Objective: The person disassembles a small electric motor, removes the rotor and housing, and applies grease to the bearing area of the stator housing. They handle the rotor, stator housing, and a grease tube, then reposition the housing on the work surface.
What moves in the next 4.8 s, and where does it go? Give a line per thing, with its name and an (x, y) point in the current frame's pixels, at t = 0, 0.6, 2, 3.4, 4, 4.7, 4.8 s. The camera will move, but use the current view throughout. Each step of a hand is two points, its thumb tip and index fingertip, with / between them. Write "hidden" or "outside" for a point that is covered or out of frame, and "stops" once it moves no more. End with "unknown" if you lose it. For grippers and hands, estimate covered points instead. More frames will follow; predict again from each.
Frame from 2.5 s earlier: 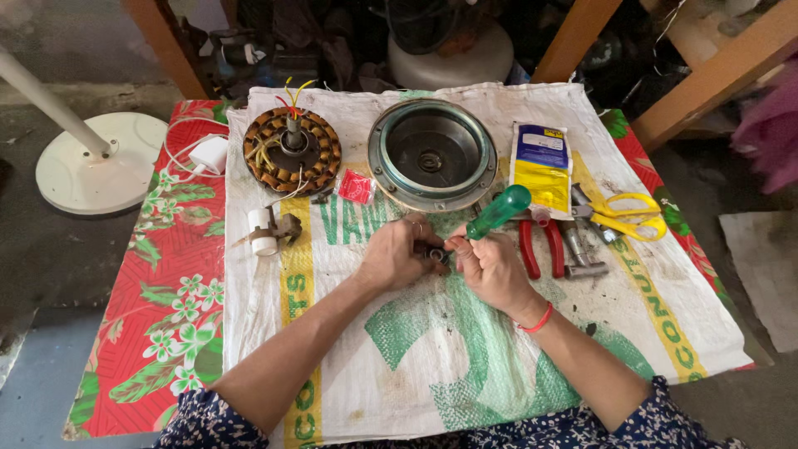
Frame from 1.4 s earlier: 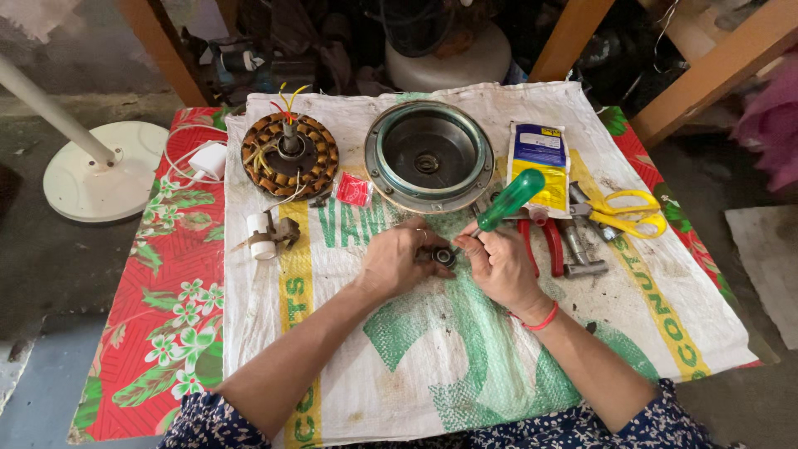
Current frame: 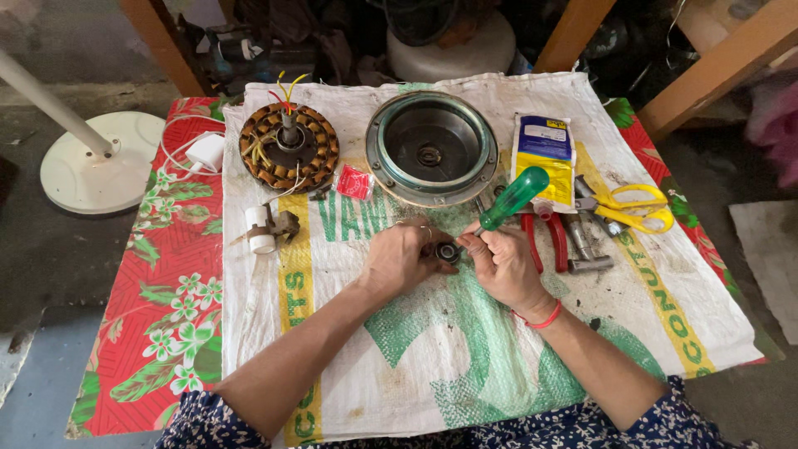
green-handled screwdriver: (496, 216) (505, 210) (502, 209) (507, 204) (499, 211) (509, 198) (512, 198)
left hand: (454, 273)/(450, 241) (464, 282)/(433, 232) (456, 279)/(448, 234) (457, 279)/(441, 234) (454, 270)/(445, 239) (465, 278)/(432, 239) (465, 277)/(446, 230)
right hand: (463, 235)/(465, 237) (470, 232)/(467, 237) (467, 231)/(467, 236) (468, 230)/(468, 234) (463, 232)/(464, 238) (473, 225)/(472, 232) (475, 224)/(473, 230)

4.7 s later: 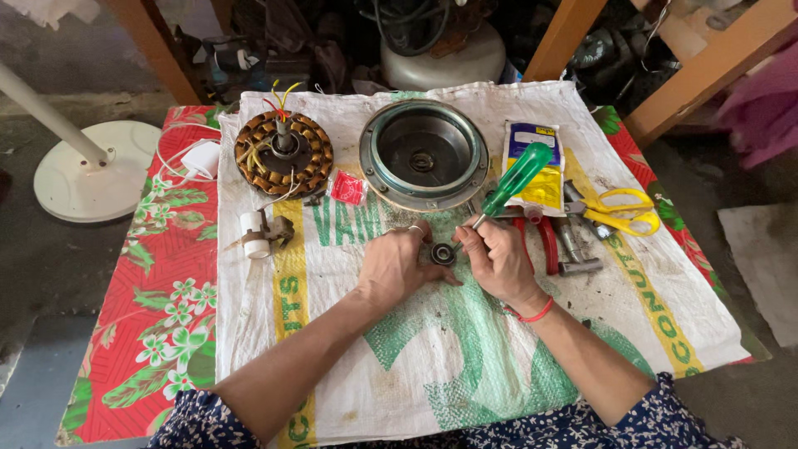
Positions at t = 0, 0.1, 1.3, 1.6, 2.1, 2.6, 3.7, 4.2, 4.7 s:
green-handled screwdriver: (497, 202) (500, 202) (500, 207) (484, 207) (483, 210) (457, 221) (481, 213) (485, 206) (463, 217)
left hand: (456, 282)/(423, 243) (456, 281)/(437, 235) (442, 277)/(433, 232) (443, 273)/(435, 239) (445, 272)/(436, 238) (438, 267)/(433, 241) (439, 273)/(435, 240) (439, 269)/(430, 242) (434, 261)/(433, 238)
right hand: (462, 229)/(462, 236) (464, 228)/(463, 234) (461, 232)/(461, 237) (449, 240)/(460, 241) (442, 243)/(453, 241) (433, 248)/(443, 248) (445, 245)/(451, 244) (440, 242)/(446, 244) (432, 249)/(442, 250)

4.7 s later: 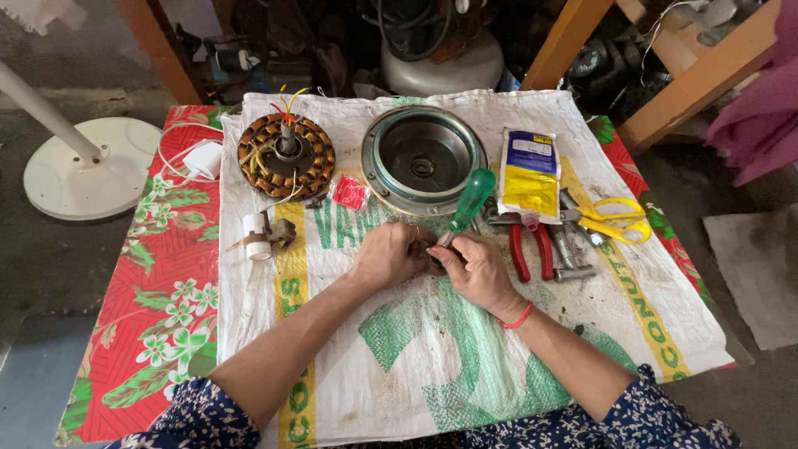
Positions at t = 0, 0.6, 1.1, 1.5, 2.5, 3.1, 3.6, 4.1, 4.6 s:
green-handled screwdriver: (463, 218) (485, 199) (492, 214) (544, 149) hidden hidden (489, 194) stops
small ball bearing: (439, 252) (440, 252) (439, 254) (437, 246) (432, 246) (394, 240) (389, 202) (419, 228) (437, 245)
deep round motor housing: (424, 158) (424, 158) (424, 158) (424, 158) (422, 152) (514, 186) (453, 272) (441, 279) (441, 279)
left hand: (432, 262)/(432, 239) (439, 269)/(431, 241) (441, 272)/(424, 246) (449, 263)/(431, 235) (435, 260)/(426, 236) (396, 252)/(394, 244) (384, 212)/(390, 200) (420, 242)/(421, 211) (427, 260)/(421, 188)
right hand: (432, 250)/(441, 251) (448, 239)/(451, 244) (442, 237)/(443, 238) (505, 198)/(506, 211) (457, 143)/(471, 128) (539, 144)/(567, 118) (485, 237)/(501, 220) (427, 267)/(425, 210) (426, 260)/(438, 229)

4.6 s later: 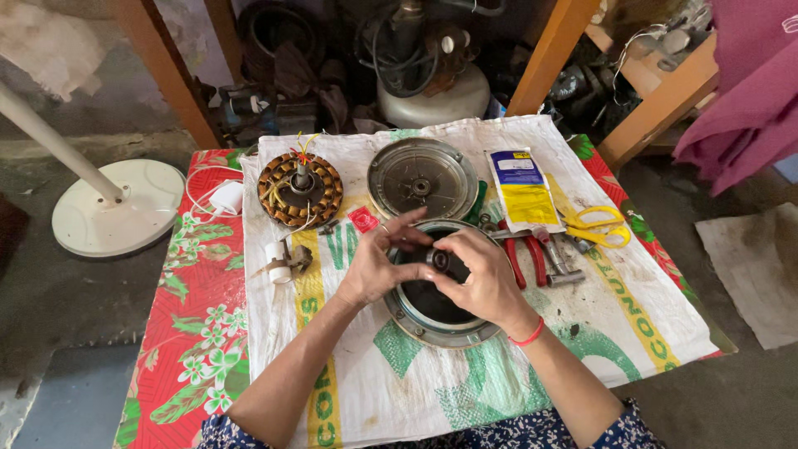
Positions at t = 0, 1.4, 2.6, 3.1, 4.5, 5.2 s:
small ball bearing: (440, 259) (446, 246) (524, 198) (515, 205) (498, 211) (485, 216)
deep round motor housing: (445, 283) (435, 254) (415, 161) (424, 162) (431, 173) (431, 173)
left hand: (432, 274)/(423, 210) (404, 230)/(405, 213) (382, 155)/(373, 153) (394, 158)/(377, 155) (308, 171)/(298, 159) (309, 169)/(298, 158)
right hand: (431, 274)/(440, 246) (439, 261)/(441, 232) (511, 200)/(527, 183) (498, 205)/(516, 186) (482, 213)/(499, 195) (471, 221)/(488, 202)

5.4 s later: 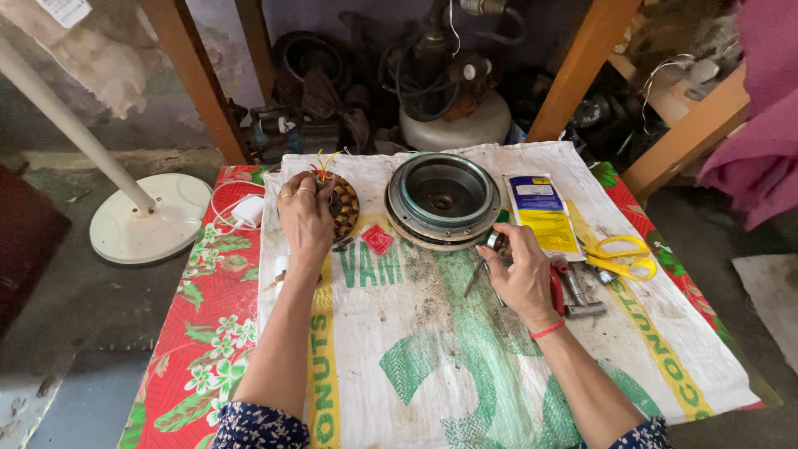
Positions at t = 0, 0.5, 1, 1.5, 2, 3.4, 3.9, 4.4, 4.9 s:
small ball bearing: (495, 241) (503, 237) (494, 243) (492, 239) (491, 239) (506, 238) (472, 276) hidden hidden
copper-wound stator with shaft: (322, 208) (322, 208) (322, 208) (322, 208) (318, 206) (437, 252) (417, 237) (356, 220) (320, 201)
white capacitor with metal bracket: (281, 274) (281, 274) (281, 274) (281, 274) (281, 274) (429, 343) (425, 327) (387, 311) (361, 274)
left hand: (325, 187)/(316, 181) (326, 186)/(318, 182) (369, 225)/(296, 160) (361, 234)/(300, 160) (353, 243)/(298, 170) (418, 256)/(403, 203) (394, 248)/(387, 197) (351, 235)/(307, 186) (349, 217)/(260, 174)
right hand: (480, 245)/(497, 226) (515, 241)/(495, 228) (496, 258)/(494, 233) (488, 253)/(493, 229) (485, 252)/(490, 231) (495, 252)/(506, 227) (462, 293)/(467, 267) (391, 332)/(416, 316) (444, 241)/(458, 211)

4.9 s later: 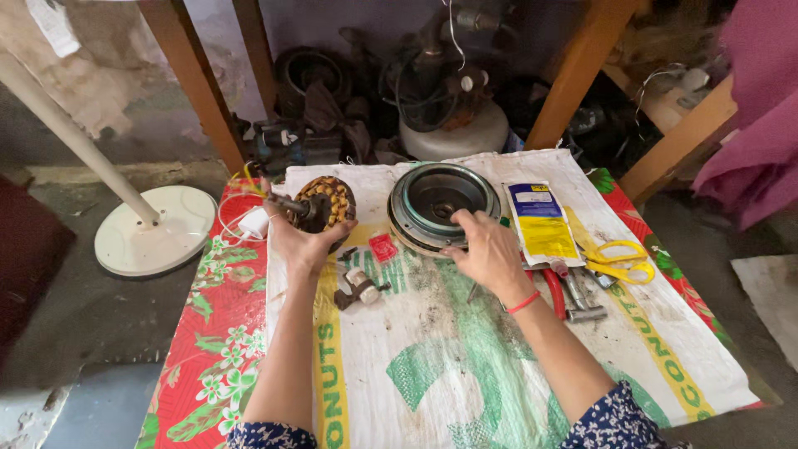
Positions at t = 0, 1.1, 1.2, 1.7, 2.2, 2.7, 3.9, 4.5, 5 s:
deep round motor housing: (445, 203) (444, 204) (443, 204) (444, 214) (440, 221) (467, 214) (522, 227) (528, 222) (519, 231)
round metal motor end cover: (426, 246) (426, 246) (426, 246) (426, 246) (426, 246) (426, 246) (419, 183) (474, 196) (461, 202)
left hand: (349, 227)/(262, 186) (395, 223)/(334, 191) (415, 232)/(368, 199) (431, 233)/(399, 232) (425, 241)/(381, 224) (437, 240)/(400, 197) (401, 216)/(375, 189) (432, 229)/(420, 198) (420, 234)/(412, 203)
right hand: (443, 249)/(456, 219) (458, 257)/(463, 224) (457, 258)/(461, 227) (447, 262)/(457, 242) (470, 227)/(508, 227) (502, 222)/(512, 234) (560, 215)/(587, 226) (524, 207)/(541, 219) (518, 213)/(528, 219)

